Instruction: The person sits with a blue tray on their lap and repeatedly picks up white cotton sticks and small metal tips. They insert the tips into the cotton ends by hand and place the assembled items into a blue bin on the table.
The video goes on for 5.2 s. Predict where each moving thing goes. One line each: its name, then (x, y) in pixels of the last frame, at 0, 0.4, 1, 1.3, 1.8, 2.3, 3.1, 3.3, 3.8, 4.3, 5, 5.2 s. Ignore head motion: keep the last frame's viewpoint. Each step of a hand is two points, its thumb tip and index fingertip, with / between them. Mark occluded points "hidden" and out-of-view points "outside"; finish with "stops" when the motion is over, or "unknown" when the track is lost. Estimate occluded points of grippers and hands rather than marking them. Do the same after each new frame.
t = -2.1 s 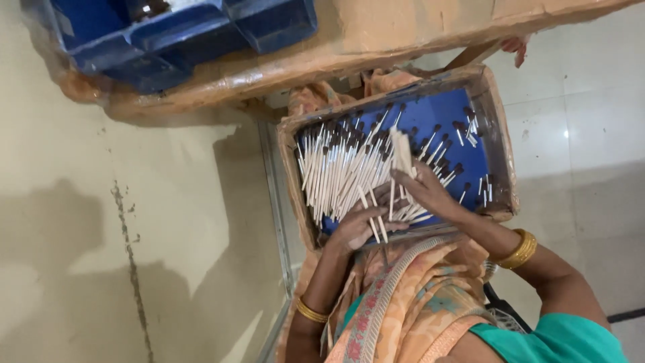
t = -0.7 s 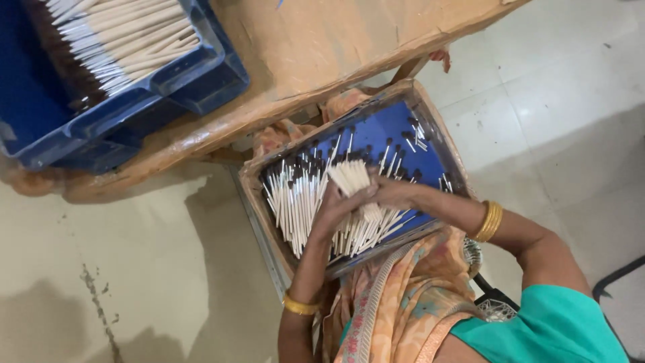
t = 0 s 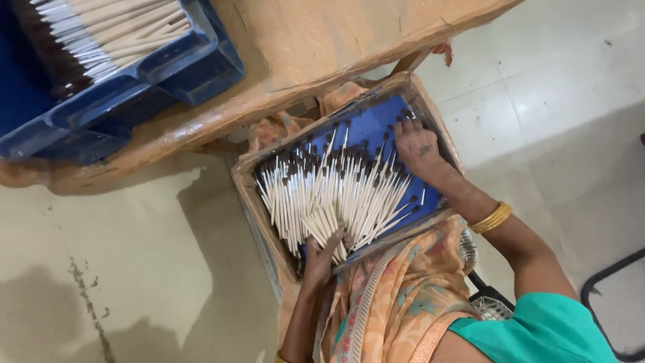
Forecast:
bunch of bare wooden sticks: (324, 230) (334, 210) (347, 223) (327, 234) (332, 215) (347, 227) (336, 217) (359, 222) (324, 228) (337, 214) (328, 226) (333, 217)
left hand: (340, 232)/(342, 226) (350, 211)/(354, 200) (348, 226)/(347, 210) (340, 235)/(343, 238) (351, 217)/(354, 206) (349, 231)/(349, 212) (359, 217)/(359, 206) (358, 225)/(360, 207) (338, 227)/(342, 224) (360, 215)/(364, 204) (340, 224)/(344, 220) (352, 216)/(351, 201)
right hand: (405, 142)/(401, 132) (379, 167)/(377, 165) (379, 166)/(380, 162) (407, 135)/(404, 126) (378, 170)/(378, 171) (386, 164)/(388, 159) (376, 180)/(377, 180) (372, 181)/(373, 180) (397, 138)/(396, 129) (376, 177)/(376, 178) (411, 141)/(409, 133) (380, 164)/(381, 163)

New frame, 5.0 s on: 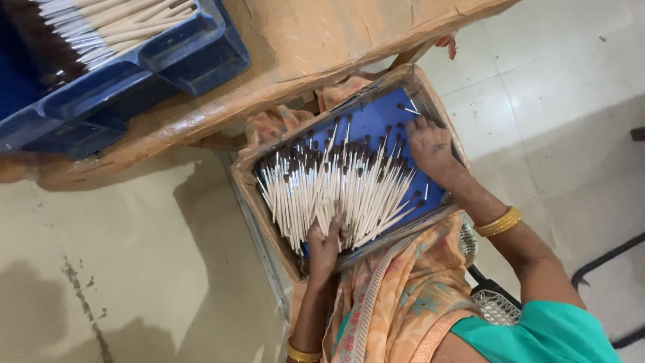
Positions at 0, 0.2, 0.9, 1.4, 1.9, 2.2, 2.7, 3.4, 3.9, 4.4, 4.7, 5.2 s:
bunch of bare wooden sticks: (326, 219) (332, 210) (338, 214) (332, 210) (332, 208) (354, 212) (321, 220) (336, 207) (331, 218) (335, 205) (345, 204) (347, 209)
left hand: (339, 217)/(342, 214) (352, 209)/(351, 194) (343, 219)/(341, 205) (349, 208)/(354, 198) (352, 210)/(355, 200) (357, 211)/(360, 196) (332, 217)/(335, 211) (357, 206)/(359, 201) (339, 213)/(341, 203) (348, 209)/(351, 199) (361, 208)/(365, 195) (370, 215)/(373, 205)
right hand: (412, 135)/(411, 126) (381, 157)/(382, 156) (392, 145)/(393, 138) (375, 157)/(373, 155) (375, 177)/(374, 176) (372, 177)/(372, 178) (411, 114)/(411, 105) (372, 176)/(369, 177) (420, 186)/(425, 173) (399, 155)/(397, 152) (388, 160)/(384, 161) (385, 180)/(384, 180)

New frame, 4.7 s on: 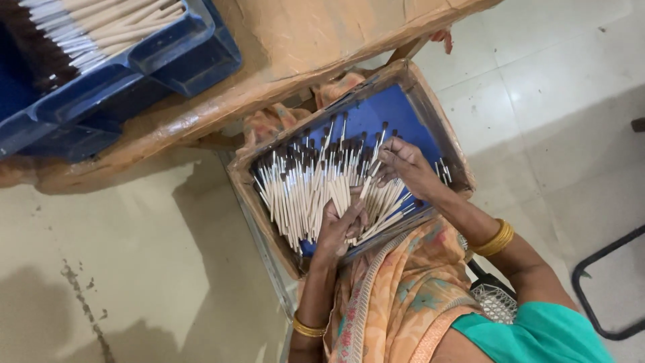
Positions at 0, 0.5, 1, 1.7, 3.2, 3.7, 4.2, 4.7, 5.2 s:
bunch of bare wooden sticks: (342, 200) (344, 204) (335, 207) (325, 215) (352, 196) (322, 212) (331, 200) (317, 215) (336, 198)
small bunch of metal brush tips: (442, 170) (442, 170) (442, 170) (400, 96) (405, 95) (405, 95) (405, 95) hidden hidden
left hand: (358, 203)/(362, 190) (367, 210)/(370, 200) (339, 211)/(338, 195) (335, 215)/(340, 207) (361, 194)/(363, 184) (330, 214)/(334, 207) (346, 203)/(353, 194) (328, 216)/(326, 205) (347, 199)/(354, 187)
right hand: (384, 154)/(380, 155) (382, 174)/(381, 174) (428, 191)/(442, 189) (408, 124)/(403, 117) (372, 158)/(372, 161) (371, 120)/(370, 112) (367, 168)/(366, 167) (395, 108)/(393, 98) (374, 145)/(372, 144)

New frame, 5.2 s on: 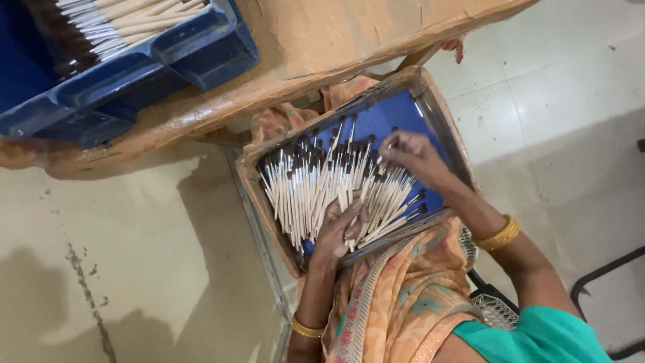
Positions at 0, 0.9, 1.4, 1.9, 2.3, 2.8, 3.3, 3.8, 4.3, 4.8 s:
bunch of bare wooden sticks: (345, 203) (334, 216) (347, 204) (360, 202) (352, 152) outside outside stops
bundle of assembled dark-tipped brushes: (300, 191) (300, 191) (300, 191) (300, 191) (300, 191) (300, 191) (306, 186) (329, 176) (343, 197) (328, 192)
left hand: (356, 204)/(362, 192) (342, 221)/(346, 213) (357, 207)/(364, 197) (365, 203)/(365, 191) (363, 145)/(377, 133) (316, 199)/(305, 181) (309, 190)/(271, 183) (338, 171)/(297, 158) (353, 210)/(343, 188) (335, 211)/(303, 182)
right hand: (384, 152)/(383, 151) (408, 129)/(407, 120) (384, 169)/(382, 166) (378, 173)/(377, 167) (373, 177)/(370, 155) outside (358, 192)/(346, 180) (340, 163)/(353, 155) (349, 196)/(378, 179) (334, 201)/(349, 185)

